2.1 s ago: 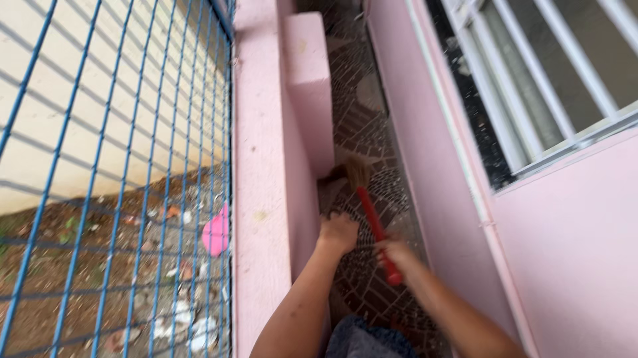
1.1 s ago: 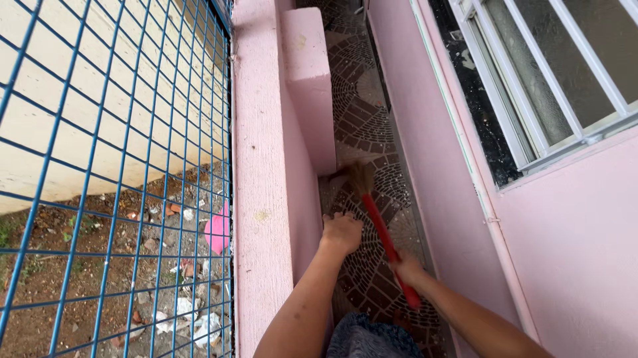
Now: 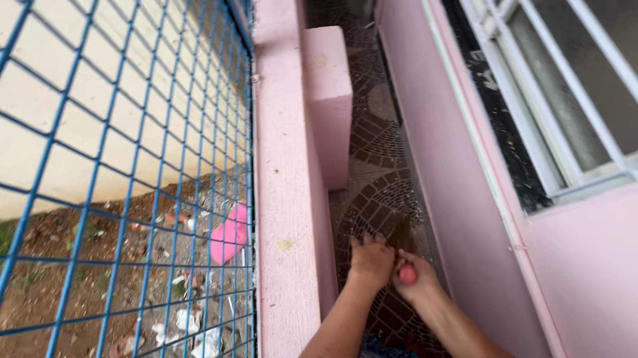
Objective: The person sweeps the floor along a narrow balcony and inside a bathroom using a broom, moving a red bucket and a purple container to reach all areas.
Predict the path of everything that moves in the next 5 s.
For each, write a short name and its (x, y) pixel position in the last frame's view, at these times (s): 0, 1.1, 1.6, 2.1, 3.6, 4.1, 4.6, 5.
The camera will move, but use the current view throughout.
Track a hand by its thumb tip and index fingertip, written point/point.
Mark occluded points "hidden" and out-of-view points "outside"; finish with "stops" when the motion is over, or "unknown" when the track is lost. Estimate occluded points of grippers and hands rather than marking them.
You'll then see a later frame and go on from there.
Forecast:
grass broom with red handle: (403, 251) (430, 199) (401, 230) (467, 109) (465, 50) (543, 203) (540, 229) (452, 89)
left hand: (383, 267)/(383, 251) (374, 260)/(371, 257) (372, 262)/(370, 258) (372, 263)/(373, 257) (371, 251)/(374, 244) (379, 268)/(377, 254) (433, 297)/(436, 276) (437, 311)/(438, 284)
right hand: (404, 250)/(401, 250) (408, 179)/(405, 182) (406, 269)/(406, 265) (480, 295)/(499, 270) (463, 128)/(468, 112) outside/(596, 338) outside/(581, 351) (465, 251)/(480, 208)

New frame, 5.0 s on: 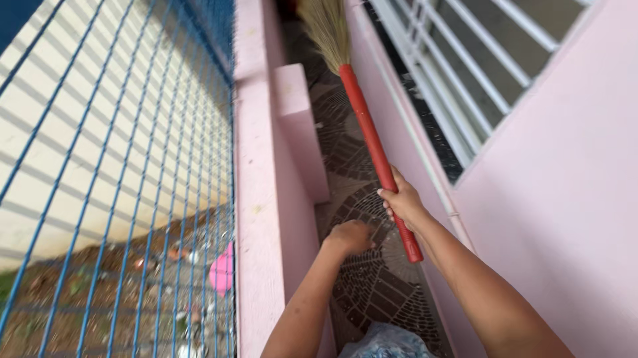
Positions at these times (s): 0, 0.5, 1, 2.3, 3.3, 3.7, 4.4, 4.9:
grass broom with red handle: (352, 87) (339, 105) (326, 89) (387, 111) (380, 89) (348, 68) (337, 25) (330, 53)
left hand: (372, 248)/(374, 232) (333, 254)/(331, 238) (308, 234)/(314, 225) (335, 218)/(313, 202) (331, 126)/(313, 118) (313, 105)/(296, 95) (314, 80)/(292, 72) (284, 38)/(267, 29)
right hand: (380, 195)/(390, 167) (373, 192)/(374, 170) (375, 194)/(372, 182) (408, 211)/(411, 209) (405, 161)/(411, 161) (371, 131)/(378, 128) (361, 81)/(364, 82) (362, 105)/(366, 104)

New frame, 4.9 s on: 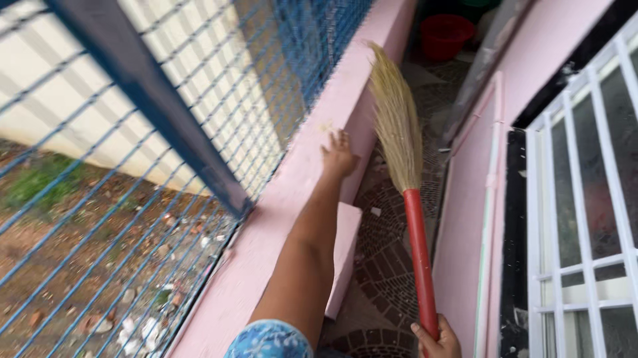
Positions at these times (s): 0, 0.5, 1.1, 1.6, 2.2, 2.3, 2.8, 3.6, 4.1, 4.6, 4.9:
grass broom with red handle: (414, 207) (467, 145) (418, 198) outside (396, 296) (404, 257) (381, 355) outside (378, 270) (388, 335) (404, 287)
left hand: (361, 157)/(346, 133) (339, 153)/(315, 133) (334, 241)/(332, 215) (344, 292)/(351, 275) (341, 270)/(354, 252) (341, 268)/(352, 250) (341, 263)/(350, 248) (340, 258)/(348, 247) (338, 254)/(345, 244) stops
right hand: (414, 322)/(423, 317) (451, 253)/(459, 254) (419, 308)/(438, 285) outside (395, 284)/(393, 287) (396, 285)/(395, 288) (383, 336)/(383, 340) outside (383, 309)/(387, 300) (415, 357)/outside (413, 317)/(415, 316)

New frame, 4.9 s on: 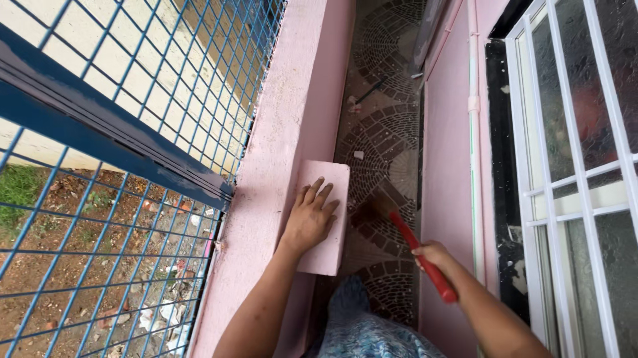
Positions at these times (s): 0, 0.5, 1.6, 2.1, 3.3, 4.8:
grass broom with red handle: (401, 225) (411, 273) (402, 183) (394, 135) (382, 123) (363, 89)
left hand: (334, 217)/(337, 203) (344, 222)/(347, 211) (336, 102)/(336, 87) (334, 82)/(334, 67) (331, 53)/(327, 28) (334, 50)/(324, 24)
right hand: (414, 251)/(415, 249) (427, 264)/(425, 270) (421, 211)/(423, 210) (418, 168)/(416, 164) (398, 122)/(399, 128) (383, 123)/(381, 114)

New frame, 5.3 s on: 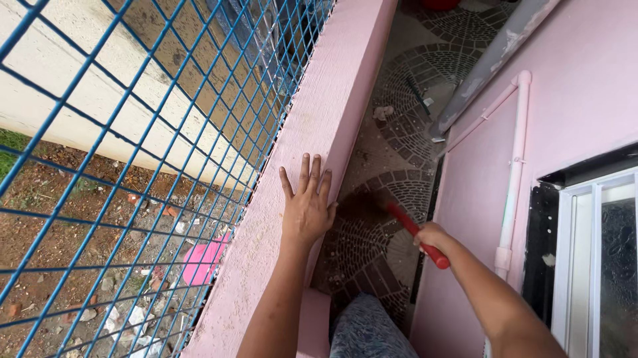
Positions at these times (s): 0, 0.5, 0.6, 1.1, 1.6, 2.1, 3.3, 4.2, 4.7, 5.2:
grass broom with red handle: (399, 214) (397, 280) (410, 259) (415, 254) (397, 225) (396, 248) (410, 226) (428, 193) (384, 287) (415, 165)
left hand: (333, 205)/(326, 170) (335, 205)/(329, 171) (334, 206)/(328, 172) (332, 205)/(327, 174) (333, 206)/(328, 176) (331, 205)/(327, 176) (331, 204)/(326, 176) (333, 204)/(328, 172) (342, 208)/(340, 166) (361, 139)/(362, 107)
right hand: (412, 242)/(412, 240) (430, 287)/(426, 289) (426, 272)/(427, 275) (420, 283)/(418, 282) (399, 210)/(399, 212) (407, 241)/(401, 240) (412, 219)/(411, 222) (430, 259)/(431, 249) (467, 294)/(458, 286) (477, 185)/(475, 185)

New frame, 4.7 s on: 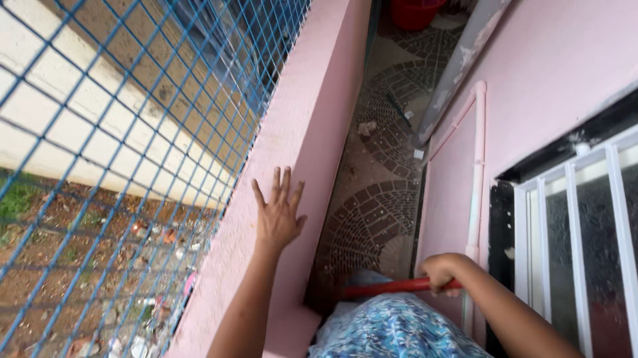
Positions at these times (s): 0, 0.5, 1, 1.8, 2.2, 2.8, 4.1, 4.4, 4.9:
grass broom with red handle: (361, 290) (384, 174) (372, 204) (391, 132) (374, 208) (403, 130) (400, 140) (393, 98) (379, 98)
left hand: (307, 216)/(302, 178) (323, 153)/(321, 125) (335, 148)/(332, 125) (326, 149)/(322, 127) (338, 132)/(336, 109) (333, 130)/(330, 107) (350, 69)/(351, 53) (349, 65)/(349, 42) (349, 68)/(349, 42)
right hand: (437, 291)/(430, 284) (440, 188)/(439, 188) (444, 147)/(442, 136) (460, 151)/(473, 155) (464, 177)/(473, 171) (425, 193)/(431, 196) (429, 163)/(429, 162) (390, 146)/(395, 140) (381, 122)/(382, 123)

